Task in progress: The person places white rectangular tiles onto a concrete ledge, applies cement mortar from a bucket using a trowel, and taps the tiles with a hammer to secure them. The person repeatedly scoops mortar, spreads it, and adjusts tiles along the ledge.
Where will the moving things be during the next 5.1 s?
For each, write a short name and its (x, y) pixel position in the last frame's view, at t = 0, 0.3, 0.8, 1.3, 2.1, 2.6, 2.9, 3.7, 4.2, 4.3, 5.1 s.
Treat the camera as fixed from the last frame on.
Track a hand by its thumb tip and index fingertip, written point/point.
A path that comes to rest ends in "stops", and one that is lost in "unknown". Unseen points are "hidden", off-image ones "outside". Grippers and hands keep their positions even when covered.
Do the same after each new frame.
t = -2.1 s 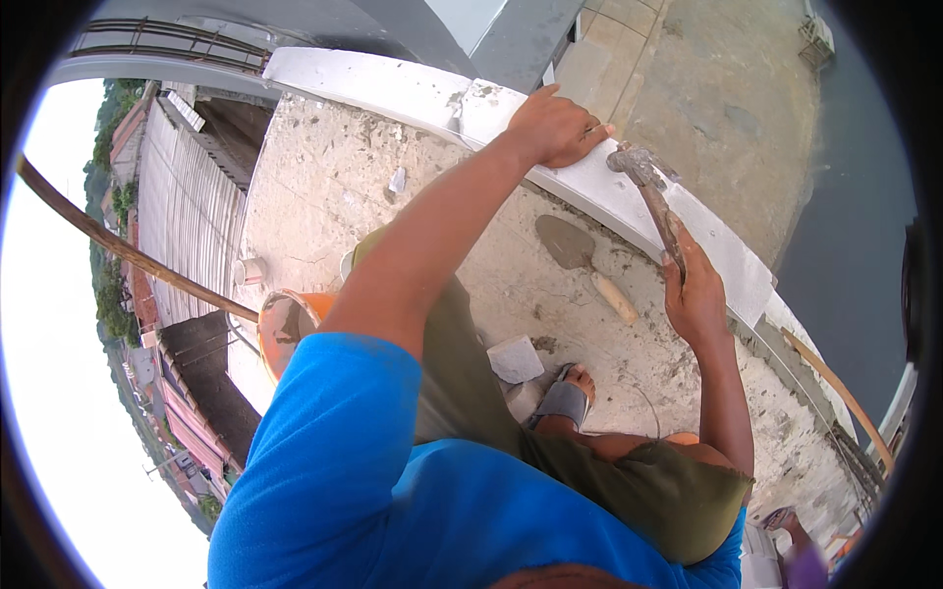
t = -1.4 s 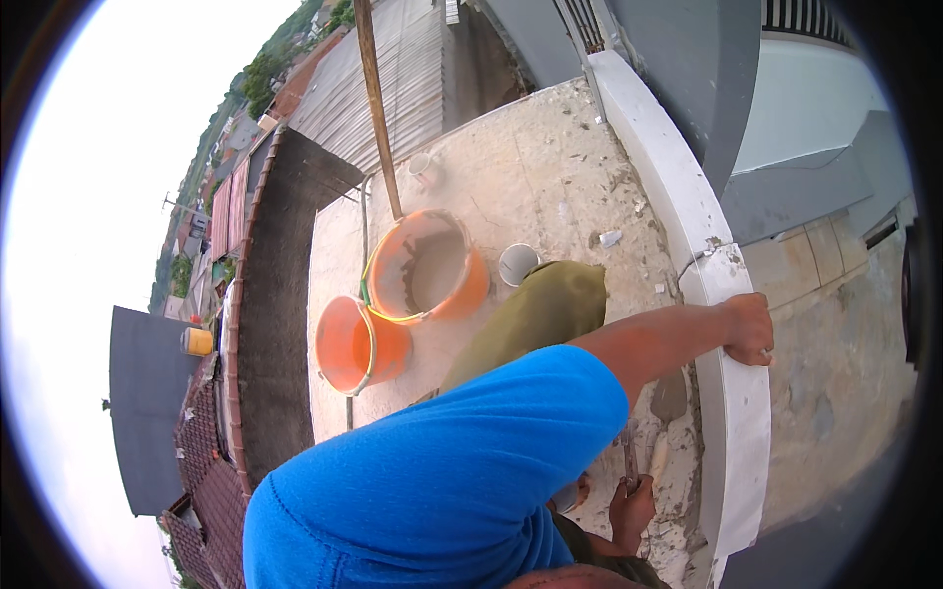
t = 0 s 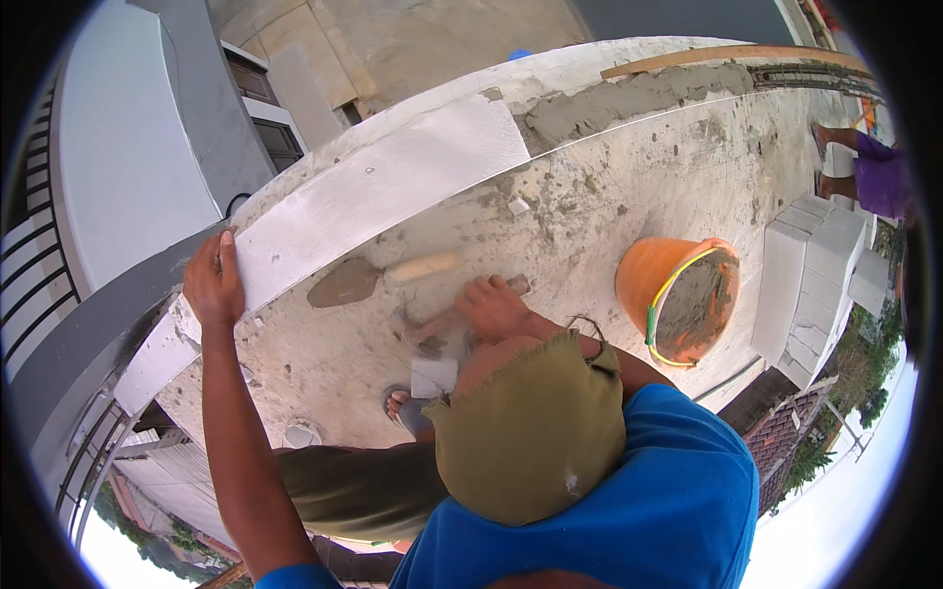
claw hammer with wooden handle: (446, 317) (484, 289) (540, 227) (497, 222) (498, 187) (505, 200) (522, 238) (249, 248) (251, 314) (279, 337) (278, 309)
left hand: (227, 235)/(227, 236) (221, 234)/(224, 233) (230, 228)/(217, 207) (360, 231)/(390, 165) (361, 226)/(390, 161) (366, 228)/(392, 161) (378, 256)/(336, 198) (260, 276)/(239, 297) (255, 280)/(254, 293) (261, 269)/(255, 297) (256, 256)/(267, 264)
right hand: (474, 323)/(467, 305) (507, 310)/(508, 300) (541, 265)/(545, 245) (550, 239)/(524, 228) (549, 207)/(523, 198) (554, 214)/(529, 205) (549, 270)/(544, 242) (279, 282)/(225, 281) (259, 338)/(227, 364) (273, 356)/(253, 377) (277, 333)/(266, 324)

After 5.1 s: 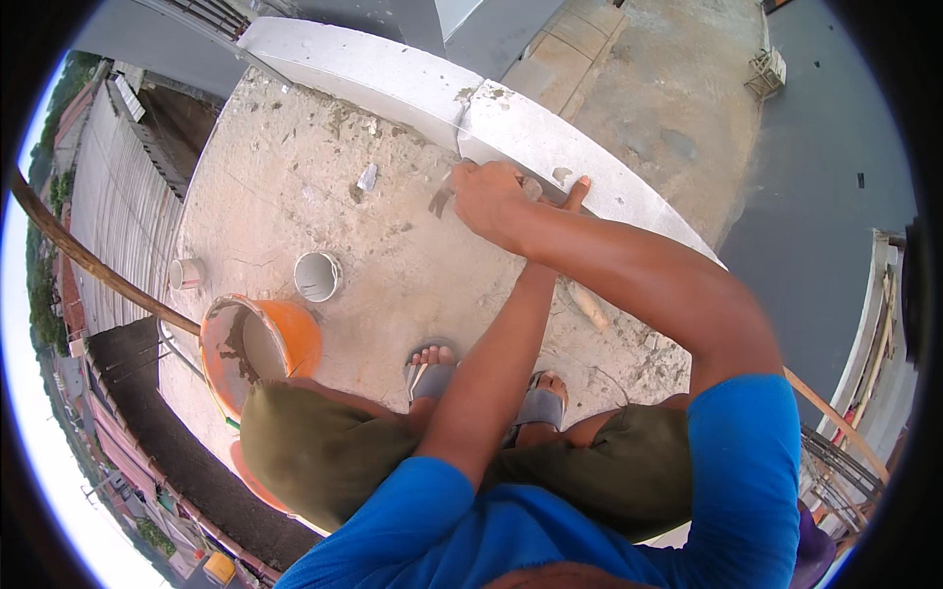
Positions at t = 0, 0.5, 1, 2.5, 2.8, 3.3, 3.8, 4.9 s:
claw hammer with wooden handle: (446, 191) (574, 344) (465, 314) stops
mortar trowel with pale wooden handle: (584, 299) (584, 299) (548, 261) (683, 420) (643, 361) (596, 357) (656, 352) (564, 386)
orange mortar bucket with yellow handle: (686, 470) (686, 470) (686, 470) (640, 380) (575, 329) (522, 323) (521, 337) (523, 381)
left hand: (591, 175)/(532, 174) (496, 169)/(466, 164) (518, 214)/(509, 223) (600, 347)/(575, 357) (503, 307)/(494, 318) (422, 343)/(433, 345) (443, 386)/(442, 383) (472, 338)/(472, 367)
right hand: (493, 209)/(487, 193) (608, 374)/(620, 346) (562, 307)/(570, 291) (638, 435)/(635, 434) (599, 408)/(611, 400) (609, 409)/(603, 378) (668, 400)/(659, 373) (612, 392)/(607, 368)

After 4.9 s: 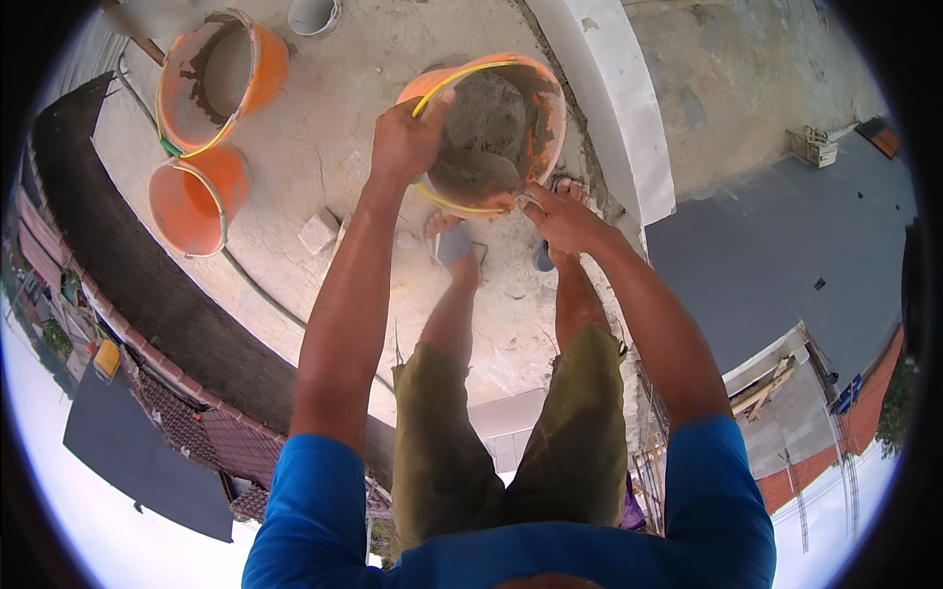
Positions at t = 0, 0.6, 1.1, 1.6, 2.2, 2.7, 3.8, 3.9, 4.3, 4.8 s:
mortar trowel with pale wooden handle: (498, 180) (490, 191) (552, 151) (724, 60) (643, 66) (615, 141) (479, 194) (491, 187) (713, 130) (685, 90)
orange mortar bucket with yellow handle: (483, 134) (497, 133) (495, 136) (473, 142) (495, 141) (498, 137) (514, 130) (511, 129) (490, 141) (497, 142)
left hand: (451, 91)/(430, 122) (454, 96)/(434, 127) (416, 105)/(407, 142) (405, 115)/(391, 145) (432, 116)/(416, 151) (442, 107)/(421, 140) (478, 86)/(445, 119) (454, 87)/(430, 123) (423, 103)/(411, 138) (438, 106)/(423, 142)
right hand: (533, 212)/(536, 193) (511, 209)/(509, 198) (602, 207)/(579, 190) (711, 86)/(704, 80) (647, 92)/(643, 90) (635, 176)/(630, 153) (520, 244)/(498, 212) (543, 244)/(515, 210) (707, 177)/(704, 163) (685, 135)/(682, 128)

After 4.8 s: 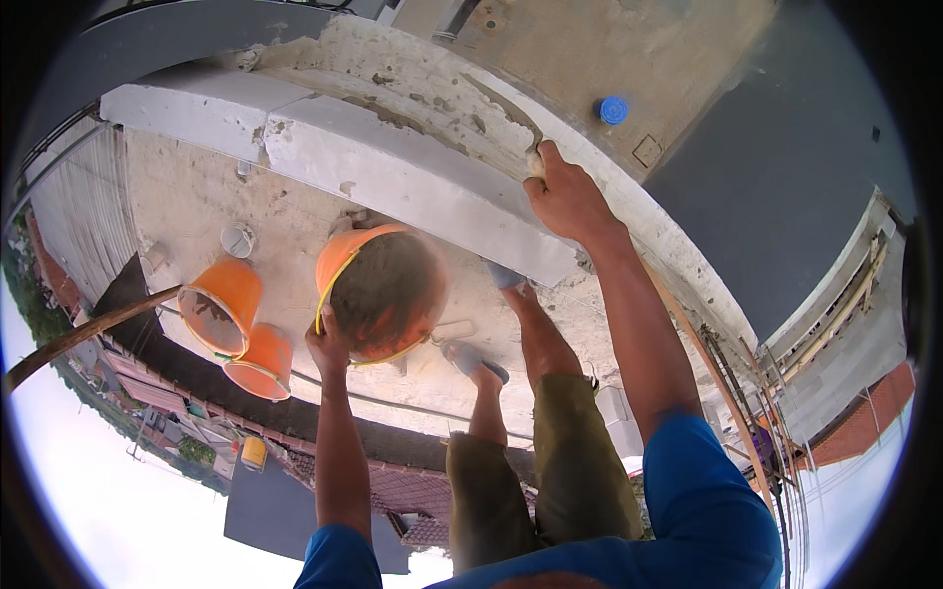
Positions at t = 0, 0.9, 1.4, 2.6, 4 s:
mortar trowel with pale wooden handle: (514, 115) (411, 115) (601, 127) (433, 298) (625, 105)
left hand: (326, 303)/(338, 323) (338, 297)/(347, 325) (328, 304)/(343, 319) (341, 281)/(343, 302) (326, 302)/(335, 325)
right hand: (534, 181)/(542, 159) (436, 146)/(444, 156) (597, 132)/(589, 132) (458, 324)/(458, 303) (612, 153)/(616, 149)

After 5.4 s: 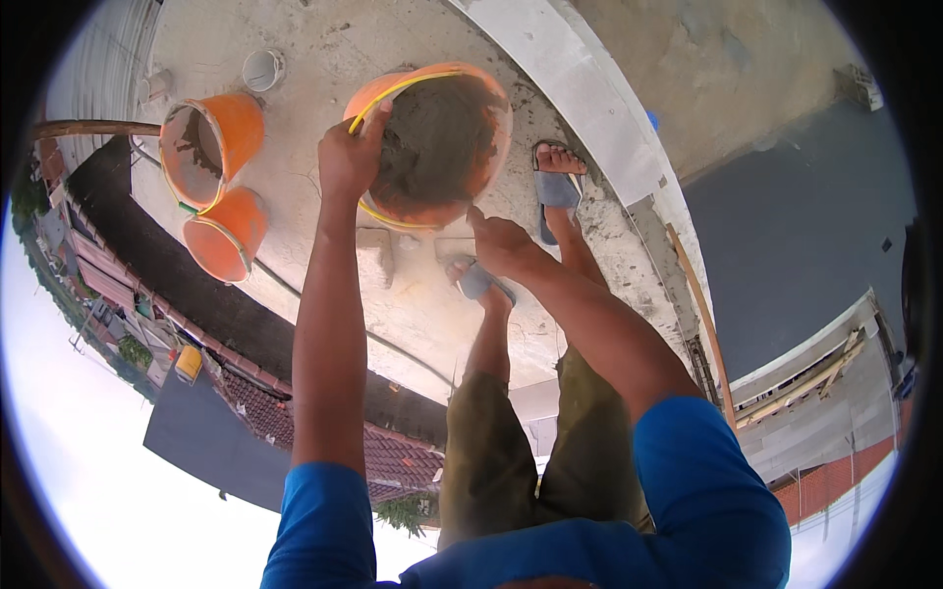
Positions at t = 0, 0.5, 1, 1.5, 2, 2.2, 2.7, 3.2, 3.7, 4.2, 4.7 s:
mortar trowel with pale wooden handle: (460, 199) (425, 198) (728, 131) (667, 79) (626, 92) (595, 48) outside (764, 127) (719, 154) (466, 153) (447, 178)
left hand: (391, 105)/(369, 142) (382, 101)/(361, 140) (346, 118)/(344, 148) (348, 115)/(345, 143) (369, 124)/(363, 155) (379, 124)/(370, 154) (385, 127)/(378, 157) (363, 123)/(352, 155) (366, 120)/(359, 149) (388, 105)/(366, 143) (389, 110)/(374, 132)
right hand: (484, 239)/(479, 215) (470, 251)/(454, 225) (722, 184)/(714, 172) (672, 124)/(670, 118) (627, 124)/(621, 142) (597, 72)/(589, 88) outside/(549, 3) (746, 160)/(741, 153) (707, 213)/(706, 198) (491, 190)/(488, 167) (483, 209)/(468, 177)

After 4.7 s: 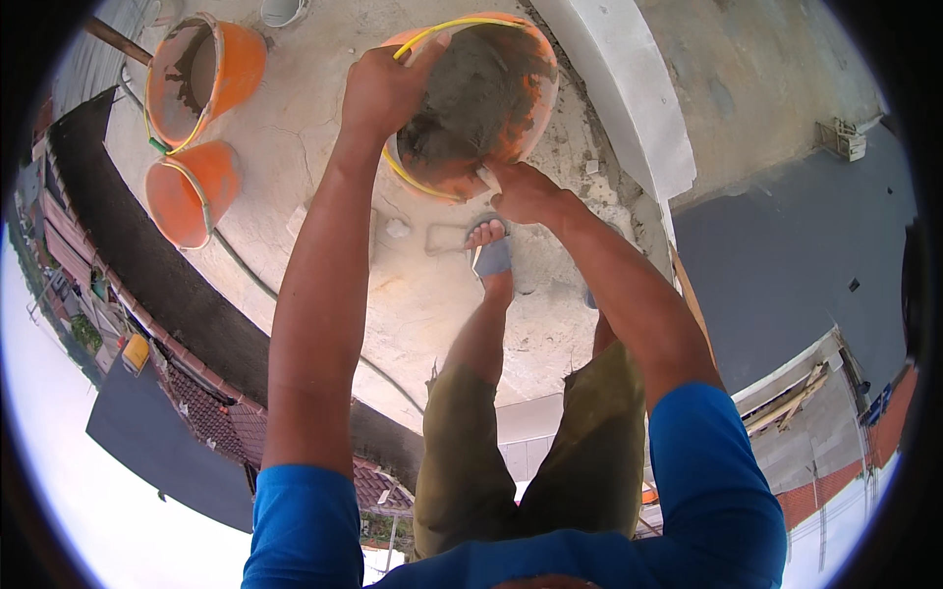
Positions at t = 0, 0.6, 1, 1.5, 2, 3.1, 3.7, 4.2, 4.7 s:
mortar trowel with pale wooden handle: (464, 158) (663, 110) (733, 148) (659, 137) (648, 135) (716, 118) (728, 139) (511, 123) (509, 131)
orange mortar bucket with yellow handle: (469, 106) (415, 96) (353, 91) (368, 99) (380, 100) (354, 107) (399, 97) (434, 84) (455, 110)
left hand: (450, 41)/(412, 73) (340, 41)/(324, 58) (291, 42)/(273, 47) (311, 48)/(293, 52) (334, 43)/(309, 49) (301, 54)/(283, 62) (341, 46)/(322, 53) (357, 31)/(340, 38) (434, 48)/(406, 39)
right hand: (500, 196)/(486, 161) (682, 213)/(665, 177) (715, 183)/(715, 174) (664, 188)/(671, 175) (652, 166)/(648, 158) (691, 156)/(695, 141) (712, 202)/(710, 170) (558, 177)/(557, 146) (553, 170)/(556, 148)

